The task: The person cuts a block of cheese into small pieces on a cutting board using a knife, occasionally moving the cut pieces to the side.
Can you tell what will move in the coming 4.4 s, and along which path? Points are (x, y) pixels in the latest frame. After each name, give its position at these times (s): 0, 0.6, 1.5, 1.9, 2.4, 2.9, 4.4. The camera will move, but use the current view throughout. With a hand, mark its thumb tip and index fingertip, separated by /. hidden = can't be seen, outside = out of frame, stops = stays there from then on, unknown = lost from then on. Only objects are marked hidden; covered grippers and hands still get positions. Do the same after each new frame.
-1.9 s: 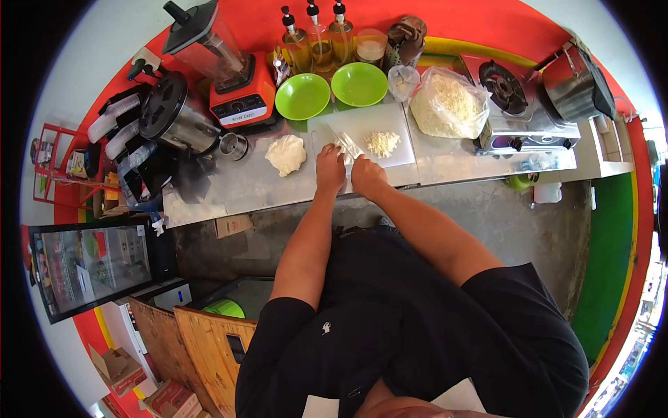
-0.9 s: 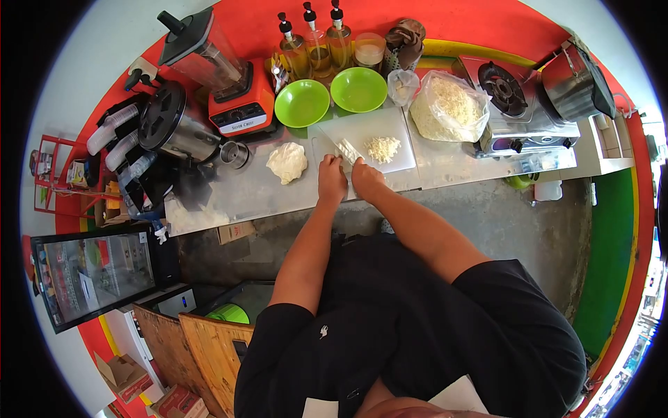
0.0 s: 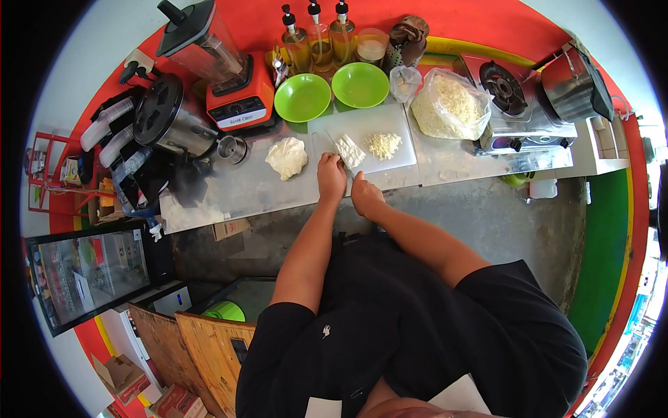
kitchen knife: (343, 158) (350, 144) (345, 147) (346, 144) (368, 147) (360, 147) (354, 148)
wedge-shaped cheese slice: (340, 156) (341, 146) (315, 163) stops
left hand: (340, 162)/(340, 157) (345, 156)/(337, 148) (290, 160)/(292, 148) (304, 165)/(306, 148) (344, 156)/(346, 146) (348, 157)/(350, 148) (344, 160)/(352, 150)
right hand: (359, 190)/(362, 183) (361, 173)/(368, 172) (359, 170)/(366, 166) (358, 169)/(365, 166) (378, 172)/(385, 168) (367, 169)/(377, 169) (365, 169)/(372, 168)

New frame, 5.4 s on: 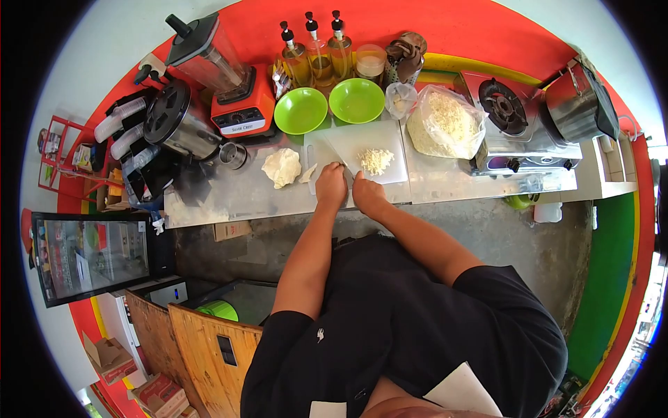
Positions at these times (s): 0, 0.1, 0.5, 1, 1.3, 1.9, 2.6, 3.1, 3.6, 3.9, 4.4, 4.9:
kitchen knife: (344, 163) (341, 159) (342, 161) (340, 163) (339, 163) (336, 164) (335, 167) (334, 166) (335, 170) (334, 171) (333, 168) (334, 174)
left hand: (340, 175)/(343, 170) (340, 176)/(342, 169) (339, 180)/(340, 167) (337, 182)/(336, 170) (339, 182)/(336, 169) (337, 185)/(336, 173) (334, 183)/(335, 170) (329, 171)/(331, 168) (329, 175)/(330, 172) stops
right hand: (358, 187)/(362, 181) (358, 185)/(361, 179) (357, 188)/(361, 180) (357, 192)/(359, 184) (354, 190)/(358, 182) (353, 189)/(356, 182) (353, 194)/(356, 188) (351, 195)/(353, 189) (352, 197)/(354, 192) stops

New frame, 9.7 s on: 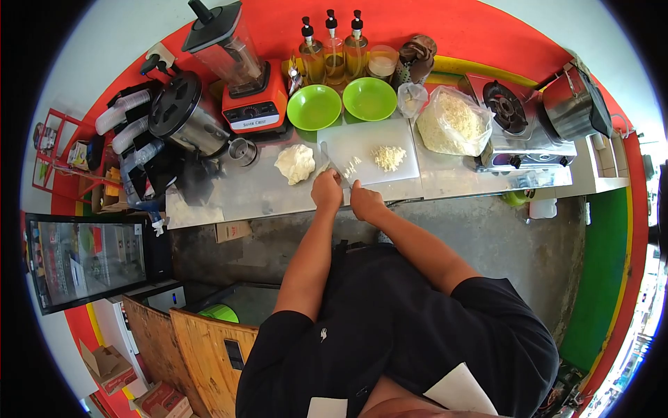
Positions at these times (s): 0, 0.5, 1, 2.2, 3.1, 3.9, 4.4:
kitchen knife: (338, 170) (337, 171) (339, 174) (340, 179) (379, 161) (381, 165) (379, 167)
wedge-shaped cheese slice: (319, 170) (319, 170) (319, 170) (319, 170) (319, 170) (326, 167) (360, 168)
left hand: (336, 179)/(337, 179) (335, 180)/(338, 179) (337, 180)/(337, 180) (338, 181)/(337, 182) (361, 170)/(360, 167) (332, 174)/(330, 165) (360, 171)/(363, 163)
right hand: (359, 203)/(360, 192) (356, 203)/(358, 190) (357, 206)/(361, 195) (358, 207)/(361, 195) (389, 189)/(395, 186) (392, 193)/(397, 188) (391, 195)/(396, 189)

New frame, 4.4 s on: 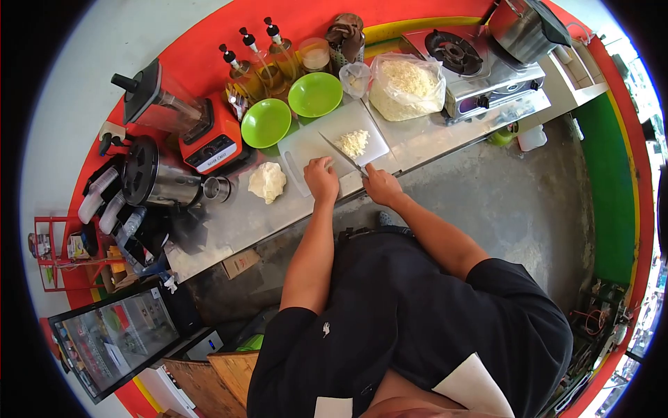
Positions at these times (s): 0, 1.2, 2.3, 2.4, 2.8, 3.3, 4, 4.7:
kitchen knife: (345, 157) (330, 163) (328, 163) (329, 164) (330, 163) (324, 163) stops
left hand: (329, 168)/(329, 159) (326, 170)/(329, 168) (325, 170)/(326, 170) (325, 169)/(325, 168) (329, 172)/(328, 169) (328, 174)/(328, 173) stops
right hand: (366, 180)/(370, 172) (355, 190)/(357, 182) (349, 196)/(351, 182) (351, 196)/(352, 182) (356, 194)/(356, 183) (351, 192)/(351, 179) (350, 192)/(349, 182) (351, 192)/(352, 184)

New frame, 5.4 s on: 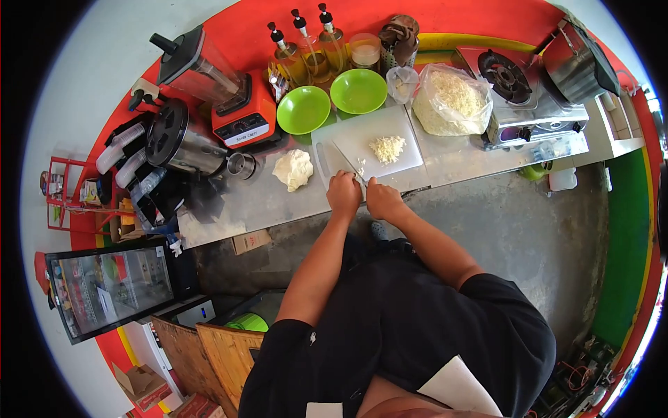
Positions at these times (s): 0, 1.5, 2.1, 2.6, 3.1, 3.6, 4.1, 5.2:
kitchen knife: (353, 167) (346, 171) (346, 173) (346, 174) (346, 176) (345, 174) (346, 178) (348, 181)
left hand: (353, 179)/(354, 178) (349, 179)/(347, 178) (348, 182)/(349, 181) (349, 185)/(350, 184) (346, 180)/(345, 180) (346, 183)/(345, 182) (344, 180)/(344, 178) (340, 182)/(339, 183)

